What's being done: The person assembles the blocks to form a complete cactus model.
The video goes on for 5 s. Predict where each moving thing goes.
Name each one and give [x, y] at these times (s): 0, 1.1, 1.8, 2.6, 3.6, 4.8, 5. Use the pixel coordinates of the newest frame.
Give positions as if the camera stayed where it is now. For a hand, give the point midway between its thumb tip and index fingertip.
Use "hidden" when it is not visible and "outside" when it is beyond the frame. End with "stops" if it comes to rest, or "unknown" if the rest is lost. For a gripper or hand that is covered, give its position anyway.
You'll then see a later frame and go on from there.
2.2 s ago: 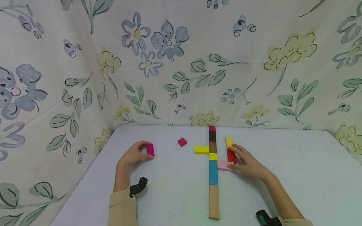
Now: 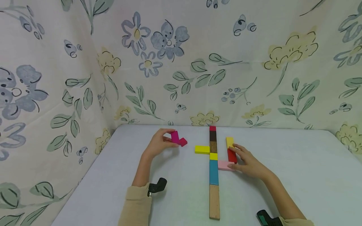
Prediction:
magenta rectangular block: [175, 137] [185, 136] [192, 134] [196, 136] [195, 138] stops
left hand: [176, 138] [185, 136] [193, 134] [198, 136] [197, 138] stops

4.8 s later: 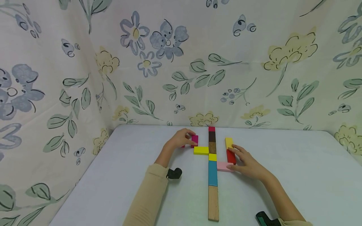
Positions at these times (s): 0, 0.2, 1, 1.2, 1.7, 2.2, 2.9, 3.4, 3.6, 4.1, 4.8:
small crimson square block: [183, 146] [183, 146] [183, 146] [183, 146] [183, 146] [182, 144] [183, 146] [184, 148] [183, 147] [181, 140] [186, 130]
left hand: [196, 140] [196, 141] [196, 141] [194, 139] [184, 140] [182, 143] [181, 147] [182, 148] [182, 147] [181, 141] [184, 131]

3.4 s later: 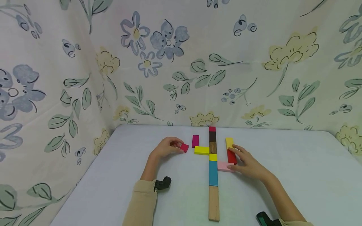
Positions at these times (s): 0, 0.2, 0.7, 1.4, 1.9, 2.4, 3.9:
small crimson square block: [184, 148] [184, 147] [182, 140] [186, 130] [193, 129] [196, 131] [196, 133]
left hand: [182, 148] [182, 147] [181, 141] [185, 131] [192, 129] [194, 130] [194, 132]

